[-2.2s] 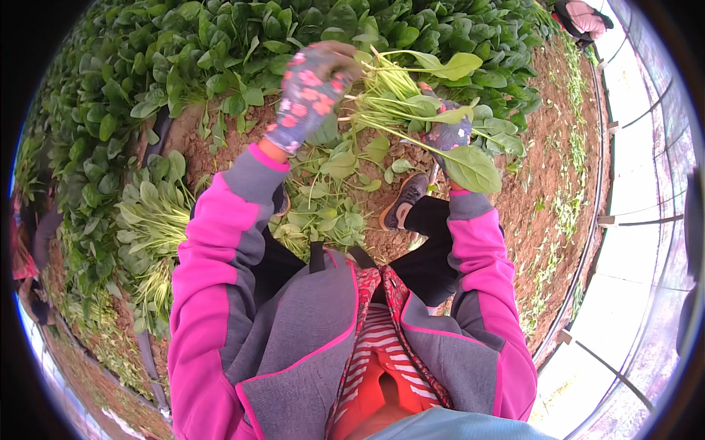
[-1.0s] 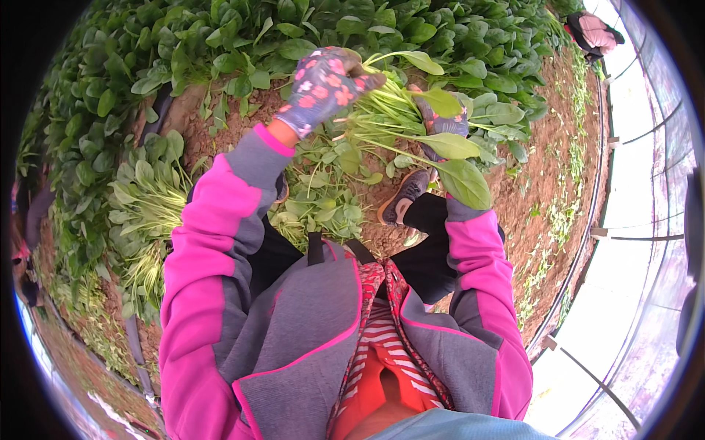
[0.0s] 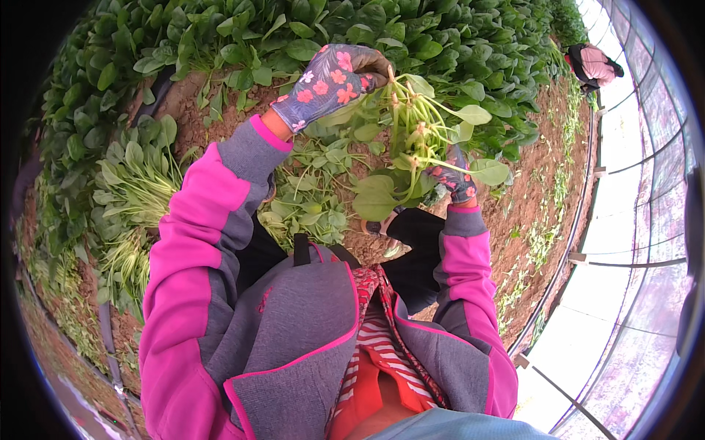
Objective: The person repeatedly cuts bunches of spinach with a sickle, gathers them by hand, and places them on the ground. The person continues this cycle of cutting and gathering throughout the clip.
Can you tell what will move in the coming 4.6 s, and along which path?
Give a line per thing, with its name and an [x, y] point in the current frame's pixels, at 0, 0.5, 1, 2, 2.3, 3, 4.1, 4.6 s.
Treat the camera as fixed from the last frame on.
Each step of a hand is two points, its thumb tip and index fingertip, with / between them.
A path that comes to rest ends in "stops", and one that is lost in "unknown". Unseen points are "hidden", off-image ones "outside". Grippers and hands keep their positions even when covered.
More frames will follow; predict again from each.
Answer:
spinach bunch with pale stems: [419, 134] [431, 136] [426, 132] [449, 136] [442, 139] [442, 144] [426, 146] [436, 140]
left hand: [385, 82]/[389, 71] [386, 82]/[374, 89] [363, 74]/[352, 66] [399, 97]/[398, 82] [413, 90]/[441, 73] [403, 81]/[397, 75] [387, 95]/[388, 89] [354, 44]/[342, 41]
right hand: [426, 153]/[426, 127] [422, 157]/[443, 124] [447, 153]/[451, 127] [424, 160]/[428, 137] [429, 158]/[430, 126] [432, 169]/[431, 137] [424, 170]/[435, 138] [441, 152]/[436, 128]

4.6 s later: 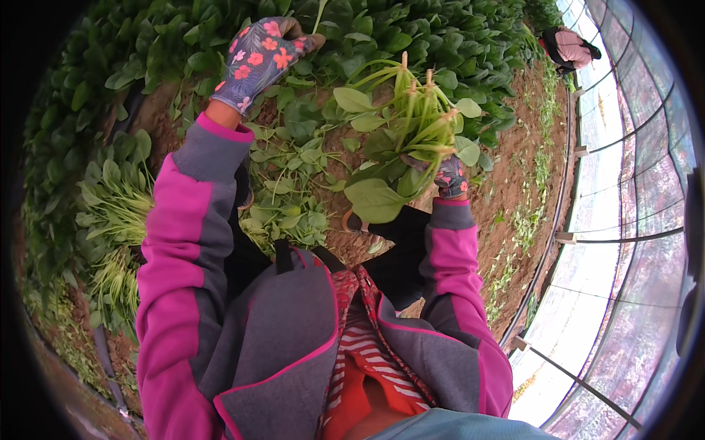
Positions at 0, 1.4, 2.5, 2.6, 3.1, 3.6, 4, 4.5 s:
left hand: [318, 42]/[306, 39] [363, 108]/[363, 97] [359, 96]/[359, 90] [356, 80]/[357, 80] [307, 62]/[303, 58] [338, 63]/[348, 81] [356, 92]/[356, 90] [337, 81]/[334, 76]
right hand: [416, 143]/[409, 119] [406, 157]/[411, 121] [403, 153]/[410, 126] [403, 151]/[408, 128] [407, 144]/[413, 114] [410, 131]/[404, 110] [402, 144]/[412, 113] [414, 138]/[416, 121]

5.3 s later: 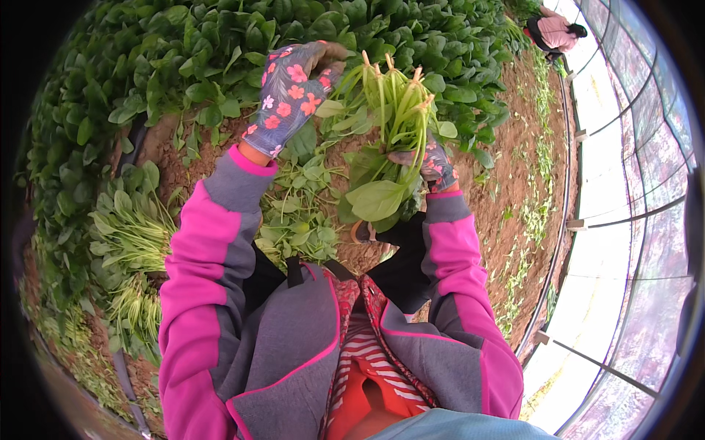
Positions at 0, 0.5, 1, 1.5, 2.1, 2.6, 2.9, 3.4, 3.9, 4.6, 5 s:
spinach bunch with pale stems: [394, 132] [395, 135] [394, 145] [397, 139] [395, 145] [398, 136] [394, 139] [392, 131] [394, 131] [403, 124] [409, 126]
left hand: [339, 66]/[343, 54] [355, 71]/[358, 64] [387, 94]/[391, 81] [352, 60]/[353, 52] [379, 92]/[392, 83] [352, 87]/[344, 77] [358, 87]/[354, 79] [337, 77]/[343, 61] [357, 95]/[358, 75] [284, 35]/[293, 23] [356, 104]/[354, 87]
right hand: [391, 158]/[392, 122] [388, 166]/[380, 132] [388, 164]/[382, 127] [389, 162]/[384, 128] [388, 169]/[384, 131] [393, 168]/[387, 130] [389, 166]/[383, 133] [389, 156]/[389, 118] [398, 139]/[388, 117] [412, 140]/[407, 123] [403, 136]/[407, 114]

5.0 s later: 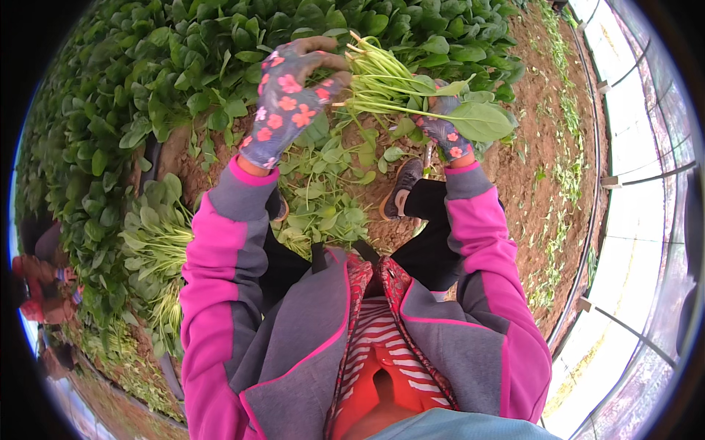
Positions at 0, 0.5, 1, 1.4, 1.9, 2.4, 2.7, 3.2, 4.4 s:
spinach bunch with pale stems: [413, 93] [411, 96] [414, 91] [398, 101] [378, 99] [353, 97] [332, 101] [352, 114] [375, 112]
left hand: [343, 81]/[337, 64] [323, 72]/[320, 69] [335, 78]/[331, 71] [347, 77]/[319, 12] [388, 97]/[340, 0] [360, 64]/outside [311, 35]/outside [383, 75]/[347, 6] [352, 60]/[356, 44]
right hand: [409, 105]/[409, 81] [409, 117]/[410, 85] [414, 111]/[415, 90] [429, 94]/[406, 80] [375, 124]/[361, 89] [355, 123]/[356, 94] [411, 80]/[402, 66] [340, 110]/[339, 77] [379, 90]/[372, 71]

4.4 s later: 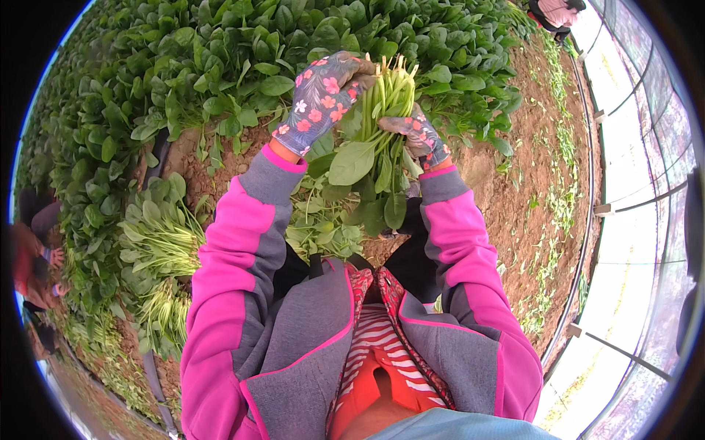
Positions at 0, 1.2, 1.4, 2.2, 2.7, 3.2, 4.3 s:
spinach bunch with pale stems: [380, 132] [385, 120] [384, 106] [138, 218] [151, 236] [153, 223] [153, 223]
left hand: [365, 82]/[370, 68] [411, 117]/[385, 67] [393, 85]/[400, 53] [95, 139]/[95, 98] [171, 239]/[181, 228] [175, 249]/[174, 230] [319, 191]/[327, 186]
right hand: [386, 112]/[380, 94] [385, 115]/[383, 88] [388, 121]/[393, 92] [468, 117]/[472, 103] [464, 126]/[468, 116] [474, 125]/[477, 118] [402, 226]/[409, 228]

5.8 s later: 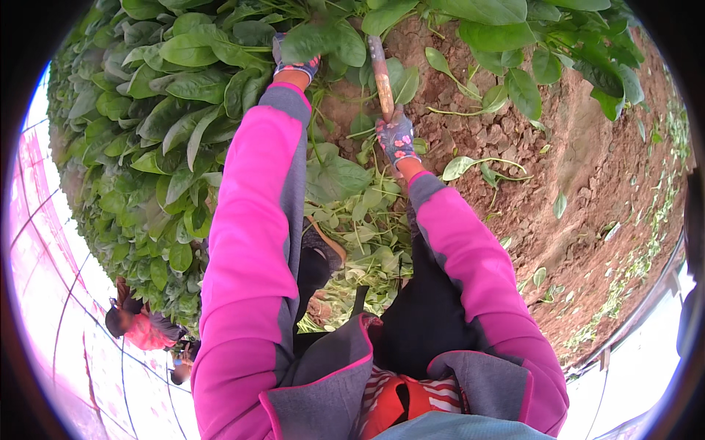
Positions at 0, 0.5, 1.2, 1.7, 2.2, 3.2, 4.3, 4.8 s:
sickle with wooden handle: [380, 71] [391, 108] [393, 120] [461, 131] [475, 234] [379, 300] stops
leafy spinach bunch with reddish roots: [248, 49] [241, 57] [250, 89] [248, 103] [227, 236] [273, 345] [301, 240] [312, 239]
left hand: [318, 40]/[313, 34] [313, 55]/[307, 49] [305, 84]/[303, 82] [312, 109]/[320, 90] [258, 271]/[199, 203] [189, 412]/[167, 400] [210, 367]/[197, 351] [209, 354]/[179, 349]
right hand: [398, 104]/[381, 114] [397, 141]/[391, 145] [409, 158]/[404, 163] [446, 182]/[453, 175] [470, 230]/[477, 185] [307, 381]/[263, 314] [348, 270]/[306, 235] [366, 257]/[307, 238]

